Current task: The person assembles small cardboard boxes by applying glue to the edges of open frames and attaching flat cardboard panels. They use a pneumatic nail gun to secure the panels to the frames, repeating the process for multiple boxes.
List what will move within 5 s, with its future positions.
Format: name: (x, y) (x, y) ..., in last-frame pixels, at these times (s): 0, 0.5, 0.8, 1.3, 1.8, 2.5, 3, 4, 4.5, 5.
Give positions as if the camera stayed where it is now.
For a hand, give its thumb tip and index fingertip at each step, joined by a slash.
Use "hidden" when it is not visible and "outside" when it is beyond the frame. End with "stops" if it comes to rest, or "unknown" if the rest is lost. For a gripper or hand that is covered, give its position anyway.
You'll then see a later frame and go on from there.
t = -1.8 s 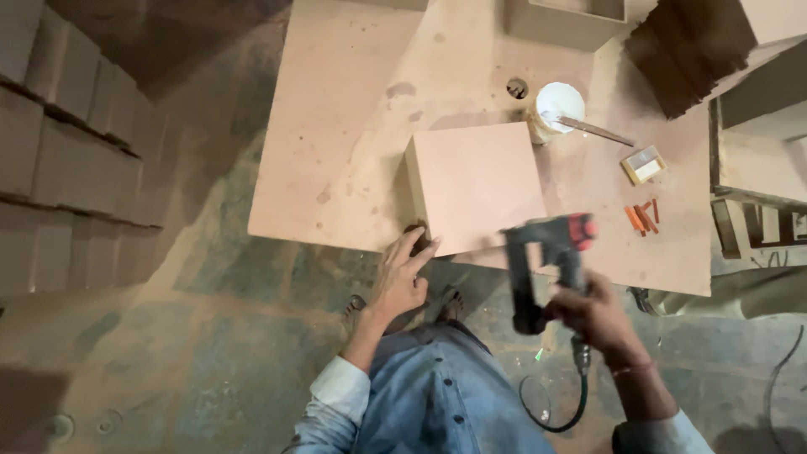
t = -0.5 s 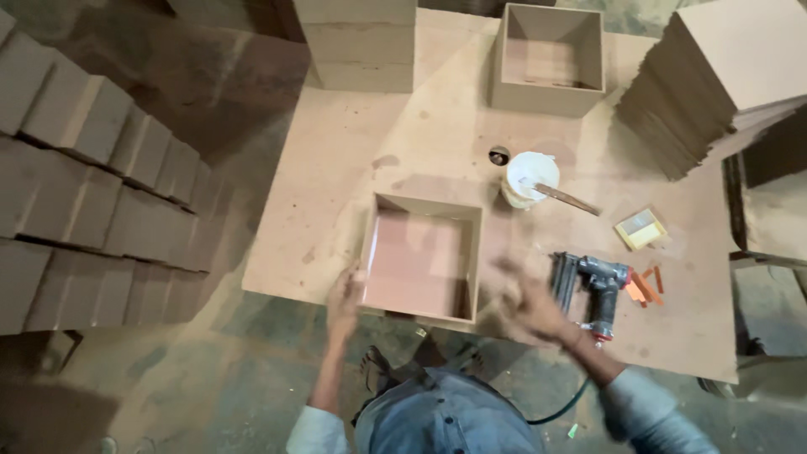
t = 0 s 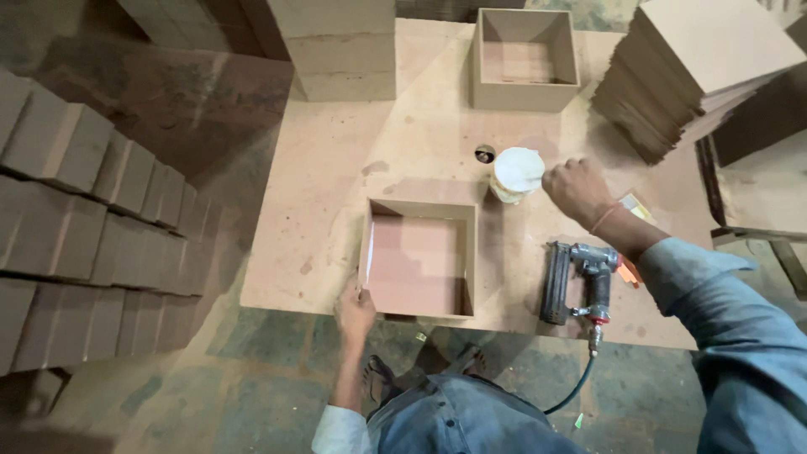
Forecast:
wooden glue brush: (545, 180) (558, 210) (542, 244) (493, 262) (501, 309) (408, 355) (489, 339) (496, 333) (485, 308) (556, 178)
square cardboard box: (419, 260) (408, 267) (407, 266) (410, 260) (427, 253) (430, 257) (431, 266) (440, 267) stops
left hand: (363, 288)/(361, 266) (345, 270)/(345, 245) (346, 260)/(345, 241) (352, 249)/(345, 240) (371, 290)/(367, 279) (363, 282)/(377, 238) (399, 330)/(395, 304) (417, 326)/(410, 309) (351, 309)/(347, 300) (342, 332)/(339, 324)
right hand: (555, 184)/(556, 181) (573, 223)/(568, 228) (561, 261)/(551, 246) (520, 296)/(505, 274) (519, 339)/(513, 313) (438, 386)/(428, 355) (480, 377)/(489, 347) (489, 375)/(501, 341) (505, 353)/(494, 324) (563, 123)/(575, 107)

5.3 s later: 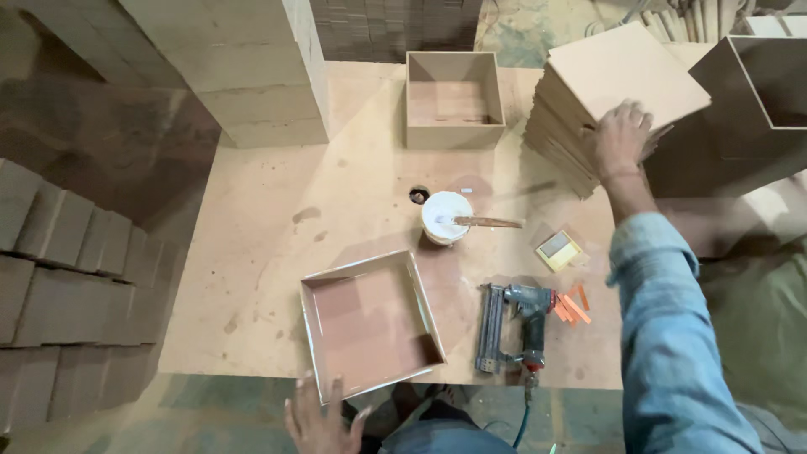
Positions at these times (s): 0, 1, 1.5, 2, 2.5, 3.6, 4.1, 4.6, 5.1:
pneumatic nail gun: (517, 324) (517, 324) (517, 324) (517, 324) (517, 324) (469, 399) (428, 401) (417, 402) (363, 401)
square cardboard box: (371, 325) (372, 302) (373, 306) (372, 304) (372, 305) (368, 308) (369, 307) (367, 307) (362, 307)
flat square cardboard panel: (628, 79) (309, 333) (317, 334) (331, 328) (335, 326) (290, 342) (279, 345) (260, 349) (235, 353)
left hand: (360, 405)/(328, 378) (341, 366)/(301, 322) (337, 372)/(302, 330) (324, 369)/(313, 346) (322, 370)/(313, 348) (325, 374)/(314, 352) (319, 374)/(314, 352) (316, 375)/(316, 354) (297, 388)/(308, 357)
right hand: (578, 122)/(618, 97) (422, 325)/(430, 304) (420, 343)/(432, 316) (434, 358)/(436, 344) (496, 345)/(505, 330) (438, 435)/(450, 433) (402, 445)/(411, 431) (382, 445)/(394, 434) (325, 450)/(340, 441)

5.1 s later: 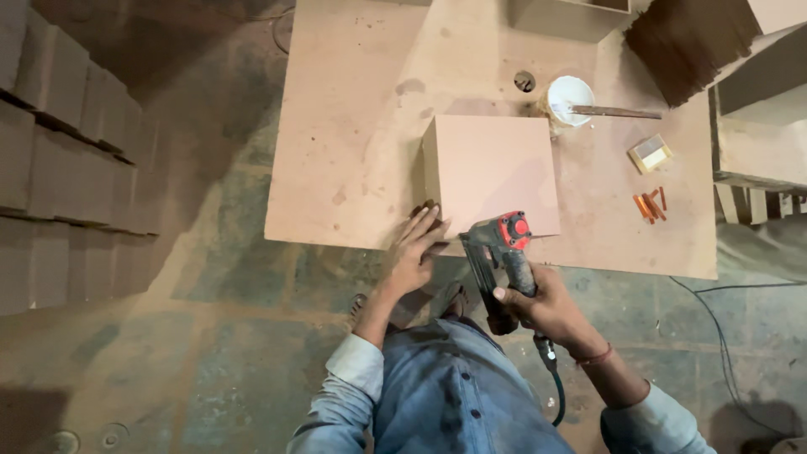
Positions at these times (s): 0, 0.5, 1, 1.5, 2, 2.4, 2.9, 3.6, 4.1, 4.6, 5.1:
pneumatic nail gun: (501, 262) (500, 266) (622, 275) (627, 225) (594, 187) (596, 195) (580, 218) (556, 258) (583, 244) (619, 238) (613, 223)
square cardboard box: (489, 180) (490, 180) (486, 180) (454, 197) (450, 195) (455, 193) (460, 193) (460, 195) (459, 207) (482, 188) (483, 185)
flat square cardboard panel: (496, 177) (495, 176) (487, 176) (451, 193) (447, 191) (454, 189) (461, 188) (461, 189) (458, 202) (482, 183) (483, 180)
left hand: (425, 252)/(447, 221) (426, 254)/(446, 221) (552, 157)/(533, 122) (526, 200)/(526, 175) (532, 187)/(527, 174) (533, 201)/(522, 169) (498, 257)/(478, 231) (485, 275)/(460, 246) (394, 260)/(389, 231) (506, 144)/(495, 114) (530, 224)/(531, 199)
right hand: (498, 293)/(505, 288) (500, 296)/(506, 290) (606, 293)/(609, 293) (627, 252)/(618, 242) (600, 214)/(592, 199) (604, 224)/(592, 206) (595, 246)/(582, 229) (576, 286)/(567, 273) (594, 276)/(586, 260) (624, 267)/(610, 246) (617, 253)/(606, 229)

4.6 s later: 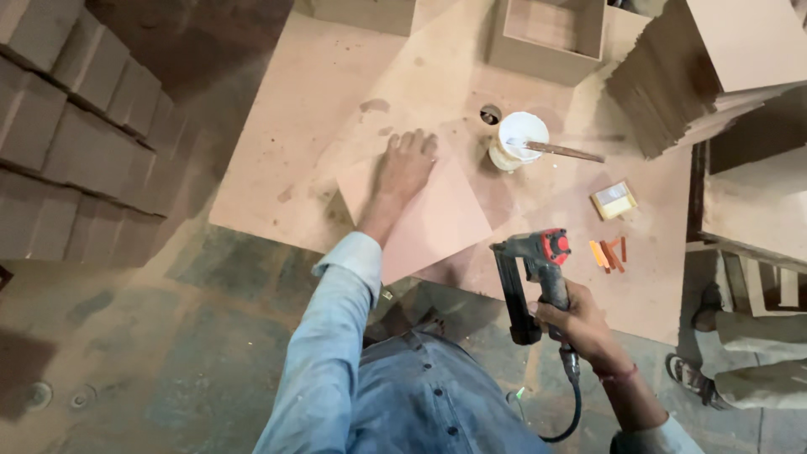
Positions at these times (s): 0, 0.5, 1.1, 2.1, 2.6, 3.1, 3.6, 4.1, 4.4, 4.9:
pneumatic nail gun: (533, 277) (531, 261) (495, 274) (458, 296) (458, 297) (505, 258) (517, 288) (487, 286) (478, 287) (437, 286)
square cardboard box: (416, 209) (418, 207) (417, 206) (410, 206) (408, 206) (422, 192) (419, 201) (420, 201) (418, 201) (414, 198)
flat square cardboard panel: (416, 204) (419, 202) (419, 201) (414, 201) (412, 202) (425, 187) (422, 198) stops
left hand: (443, 168)/(436, 139) (461, 252)/(465, 227) (413, 269)/(413, 251) (374, 293)/(383, 260) (365, 295)/(381, 261) (369, 204)/(358, 164) (380, 257)/(365, 225) (374, 256)/(367, 226) (368, 258)/(366, 225) (363, 258)/(365, 227)
right hand: (536, 308)/(530, 286) (532, 293)/(528, 267) (495, 308)/(493, 292) (448, 330)/(447, 318) (445, 333)/(446, 317) (485, 284)/(494, 279) (504, 316)/(504, 298) (475, 319)/(475, 297) (458, 316)/(461, 302) (411, 314)/(416, 300)

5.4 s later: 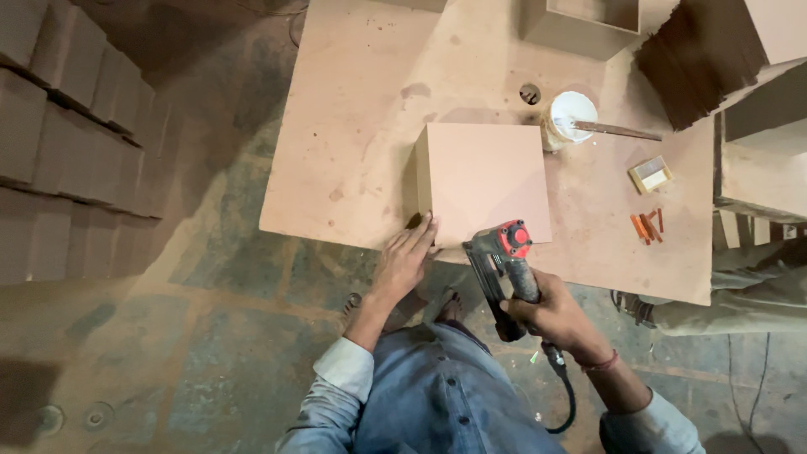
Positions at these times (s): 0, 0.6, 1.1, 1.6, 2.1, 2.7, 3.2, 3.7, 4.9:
pneumatic nail gun: (502, 271) (592, 232) (590, 221) stops
square cardboard box: (483, 187) (489, 187) (477, 188) (438, 143) (537, 21) outside outside outside outside
flat square cardboard panel: (488, 184) (490, 183) (476, 186) (431, 142) (519, 18) outside outside outside outside
open square cardboard frame: (581, 25) (581, 25) (581, 25) outside outside (791, 20) (755, 144) (524, 197) (480, 163)
left hand: (428, 249)/(434, 218) (442, 231)/(420, 204) (429, 230)/(415, 221) (386, 191)/(387, 179) (447, 45)/(466, 45) outside (551, 7)/outside (438, 116)/(442, 121) outside
right hand: (509, 304)/(511, 297) (612, 232)/(601, 224) (532, 203)/(524, 183) (565, 45)/(582, 13) outside outside/(793, 40) (702, 143)/(694, 147) (586, 244)/(588, 225) outside

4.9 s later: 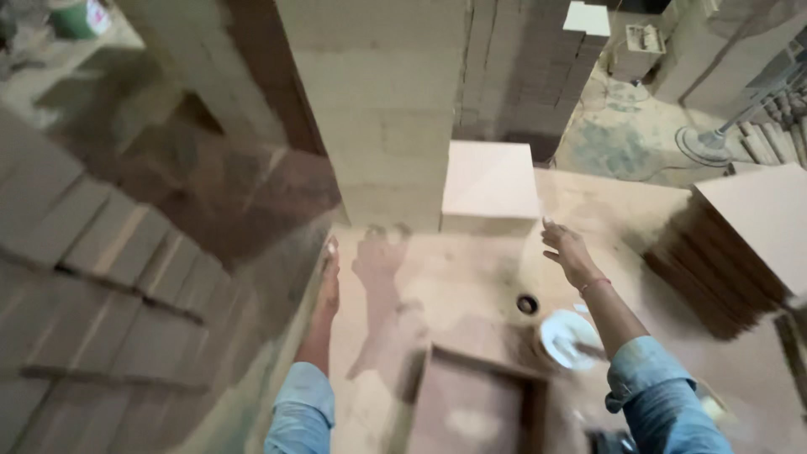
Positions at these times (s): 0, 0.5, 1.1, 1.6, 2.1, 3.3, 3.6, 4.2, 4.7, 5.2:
wooden glue brush: (590, 351) (590, 351) (590, 351) (582, 346) (612, 361) (572, 450) outside outside outside outside
open square cardboard frame: (479, 406) (479, 406) (479, 406) (479, 406) (475, 434) (458, 443) (463, 447) (467, 436) (464, 444) (465, 437)
left hand: (333, 239)/(335, 226) (331, 185)/(336, 184) (328, 174)/(339, 174) (380, 331)/(379, 310) outside/(401, 439) (385, 424)/(382, 399) (387, 426)/(384, 399) outside outside/(385, 408) outside
right hand: (542, 213)/(537, 217) (514, 188)/(515, 196) (507, 193)/(508, 199) (593, 352)/(572, 321) (636, 369)/(636, 363) outside/(569, 433) outside/(563, 448) outside outside outside

